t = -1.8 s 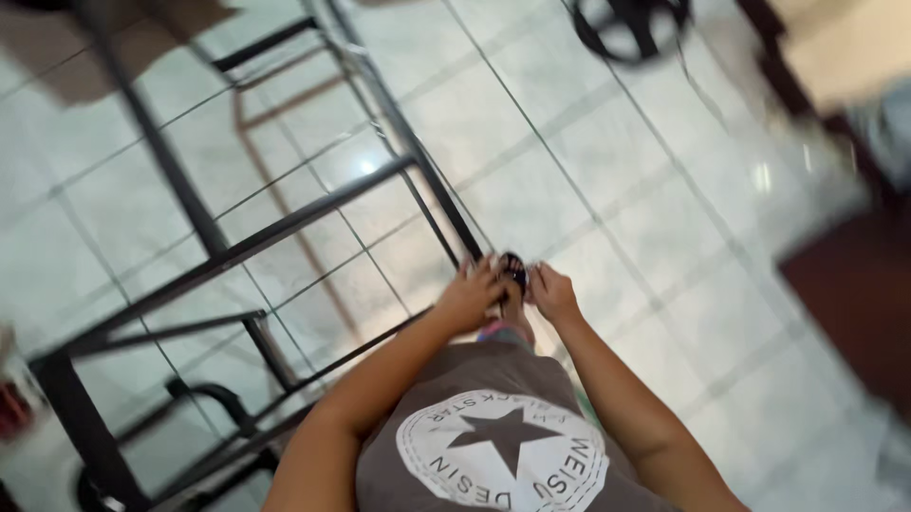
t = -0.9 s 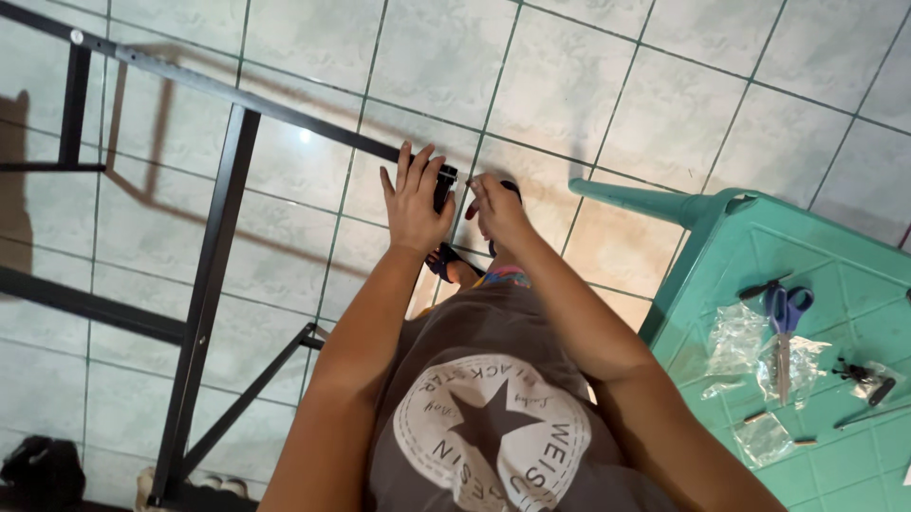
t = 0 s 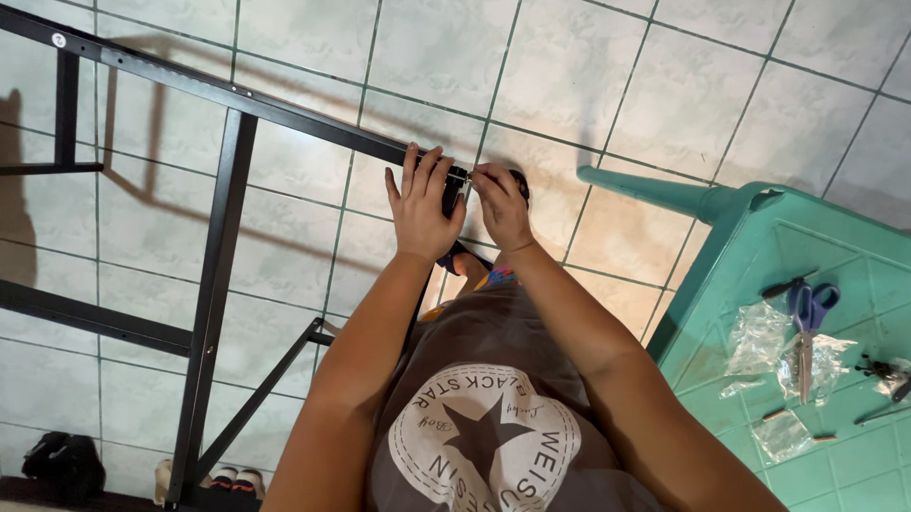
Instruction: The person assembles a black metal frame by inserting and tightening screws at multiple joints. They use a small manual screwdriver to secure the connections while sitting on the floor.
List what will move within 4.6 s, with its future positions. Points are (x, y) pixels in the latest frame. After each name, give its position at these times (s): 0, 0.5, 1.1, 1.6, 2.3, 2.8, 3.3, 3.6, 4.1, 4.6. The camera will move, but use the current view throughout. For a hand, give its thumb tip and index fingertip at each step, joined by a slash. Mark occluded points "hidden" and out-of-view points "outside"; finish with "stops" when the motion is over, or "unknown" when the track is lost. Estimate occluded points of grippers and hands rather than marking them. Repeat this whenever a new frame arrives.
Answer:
small silver hex key: (465, 179) (464, 179) (461, 180) (464, 184) (464, 179) (465, 181) (465, 178) (463, 179) (465, 177) (484, 159)
right hand: (478, 187)/(473, 176) (475, 186)/(475, 175) (473, 184)/(471, 176) (476, 191)/(470, 185) (474, 193)/(473, 180) (478, 185)/(477, 171) (479, 188)/(472, 175) (482, 188)/(473, 175) (487, 185)/(473, 172) (487, 166)/(485, 152)

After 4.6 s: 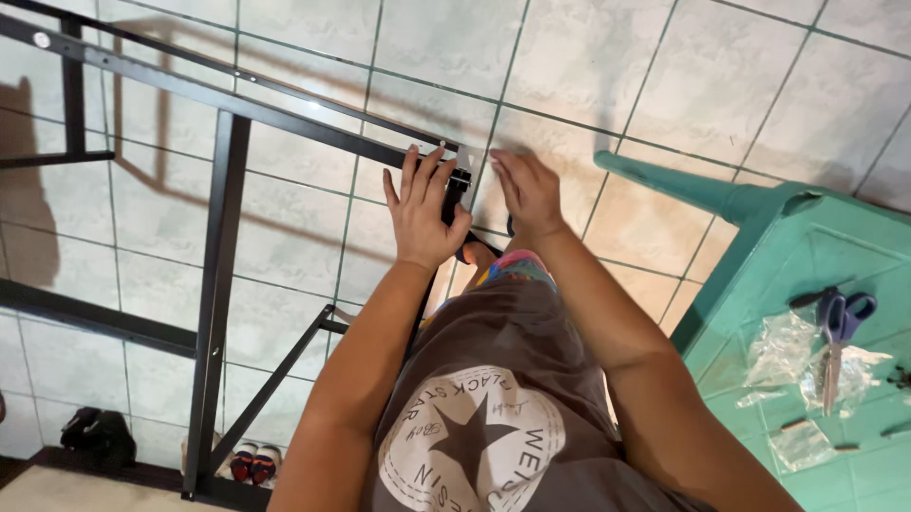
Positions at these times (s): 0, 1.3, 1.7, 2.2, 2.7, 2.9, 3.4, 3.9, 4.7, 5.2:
small silver hex key: (491, 158) (463, 178) (465, 177) (468, 178) (469, 180) (469, 181) (467, 174) (467, 182) hidden hidden
left hand: (458, 208)/(453, 163) (456, 208)/(452, 160) (483, 208)/(458, 158) (486, 210)/(458, 161) (490, 212)/(457, 162) (493, 215)/(458, 161) (483, 207)/(458, 163) (465, 204)/(458, 163) (460, 202)/(455, 164) (508, 183)/(507, 150)
right hand: (494, 165)/(493, 151) (476, 175)/(473, 187) (477, 175)/(474, 189) (487, 195)/(480, 178) (485, 201)/(478, 177) (484, 187)/(480, 181) (481, 168)/(481, 183) (484, 190)/(482, 185) (539, 166)/(534, 161) (567, 189)/(560, 186)

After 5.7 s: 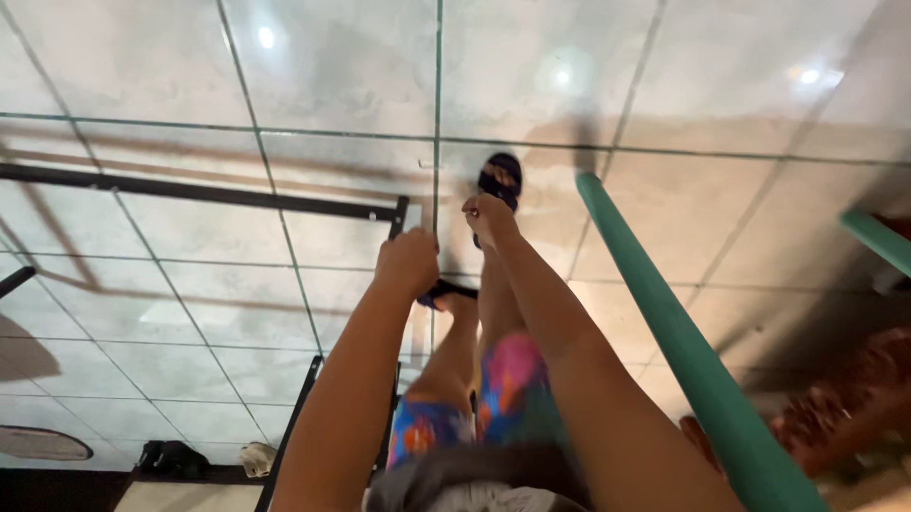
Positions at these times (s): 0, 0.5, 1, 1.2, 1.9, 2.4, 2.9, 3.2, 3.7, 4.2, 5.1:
small silver hex key: (424, 165) (436, 177) (427, 250) (423, 290) outside (388, 462) (358, 436) (356, 436) (353, 409) (353, 422) (352, 447)
left hand: (428, 253)/(427, 252) (413, 232)/(413, 228) (432, 245)/(424, 241) (444, 398)/(424, 376) outside outside (351, 496)/(326, 471) (351, 491)/(326, 467) outside (365, 447)/(353, 428) (348, 394)/(351, 385)
right hand: (468, 212)/(468, 206) (440, 188)/(441, 182) (439, 269)/(440, 259) (431, 386)/(422, 378) outside (392, 466)/(395, 464) (368, 450)/(367, 448) (365, 448)/(366, 447) (359, 420)/(368, 420) (358, 429)/(358, 434) (359, 466)/(355, 461)

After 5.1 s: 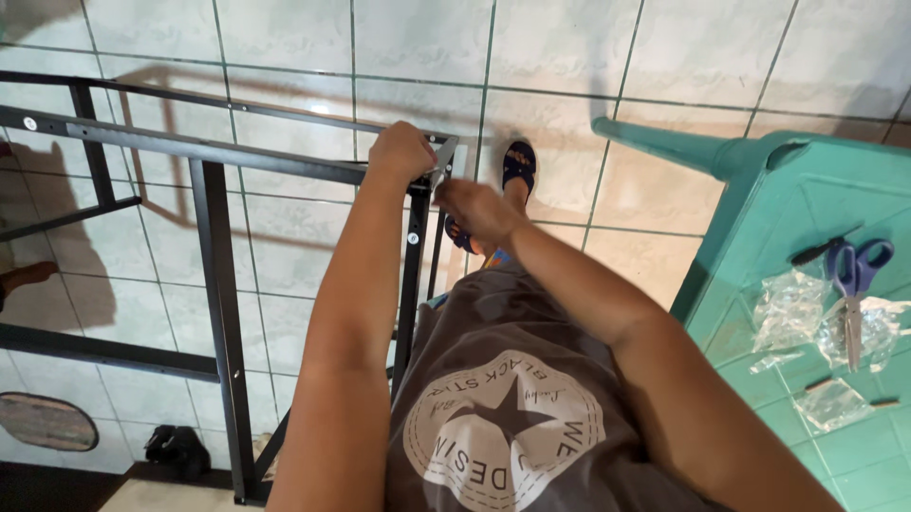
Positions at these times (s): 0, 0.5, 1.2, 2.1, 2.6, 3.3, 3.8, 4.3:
small silver hex key: (434, 182) (438, 172) (439, 180) (435, 182) (439, 176) (445, 166) (431, 182) (434, 182)
left hand: (430, 160)/(432, 156) (433, 166)/(432, 164) (433, 154)/(432, 146) (441, 195)/(445, 183) (446, 160)/(444, 157) (452, 142)/(446, 145) (420, 161)/(418, 146) (443, 212)/(427, 174)
right hand: (437, 204)/(435, 195) (444, 186)/(436, 170) (451, 189)/(452, 183) (445, 190)/(451, 187) (442, 180)/(451, 175) (450, 189)/(446, 181) (436, 178)/(436, 185) (442, 174)/(438, 184)

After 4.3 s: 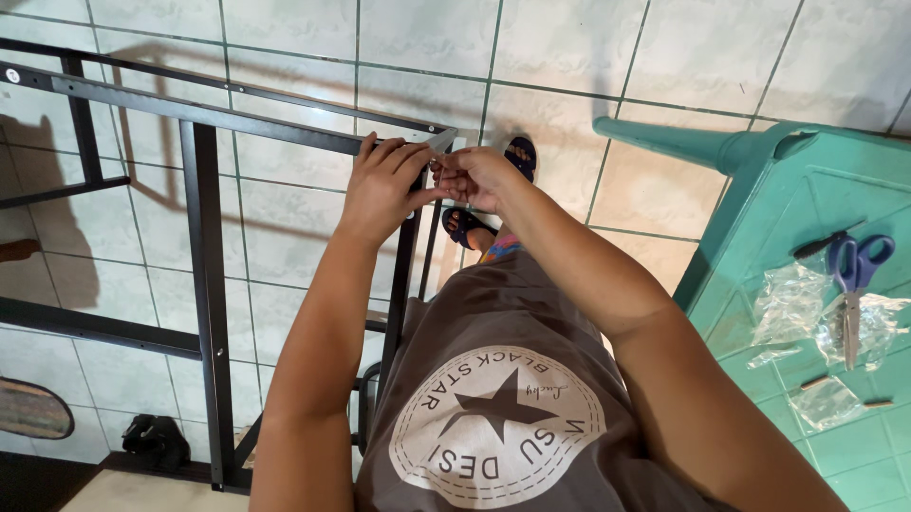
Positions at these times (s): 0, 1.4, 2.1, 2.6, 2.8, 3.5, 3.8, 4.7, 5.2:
black metal frame: (209, 302) (209, 302) (209, 302) (209, 302) (209, 302) (212, 313) (210, 315) (193, 304) (207, 254)
left hand: (444, 191)/(430, 151) (429, 182)/(420, 149) (441, 198)/(422, 148) (454, 180)/(420, 151) (438, 145)/(417, 157) (435, 242)/(412, 215) (429, 237)/(418, 213) (288, 279)/(269, 278) (263, 432)/(253, 443)
right hand: (443, 156)/(439, 168) (443, 168)/(450, 165) (448, 173)/(444, 168) (455, 176)/(446, 161) (428, 189)/(422, 178) (434, 177)/(438, 137) (414, 157)/(417, 125) (276, 249)/(261, 251) (293, 441)/(298, 418)

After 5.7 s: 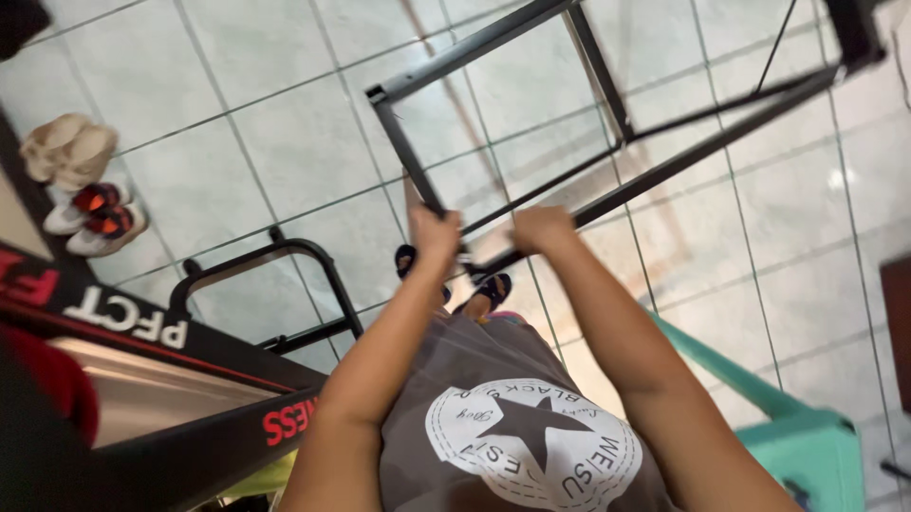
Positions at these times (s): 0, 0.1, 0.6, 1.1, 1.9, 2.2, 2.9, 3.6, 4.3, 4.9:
black metal frame: (584, 85) (627, 96) (669, 151) (669, 151) (669, 151) (669, 151) (600, 30) (456, 62) (407, 64) (416, 61)
small silver hex key: hidden hidden (399, 115) (399, 115) (406, 130) (472, 116) (757, 375) (587, 277) (653, 262) (672, 226)
left hand: (455, 210)/(426, 205) (510, 229)/(488, 223) (520, 254)/(524, 258) (381, 170)/(369, 145) (397, 170)/(393, 161) (446, 162)/(452, 154) (642, 273)/(631, 253) (383, 290)/(383, 268) (553, 254)/(540, 234) (639, 227)/(684, 195)
right hand: (513, 236)/(525, 234) (578, 242)/(579, 239) (607, 203)/(608, 198) (400, 148)/(407, 145) (406, 137)/(411, 135) (475, 131)/(476, 123) (739, 367)/(741, 363) (581, 281)/(578, 275) (649, 262)/(647, 259) (673, 230)/(667, 233)

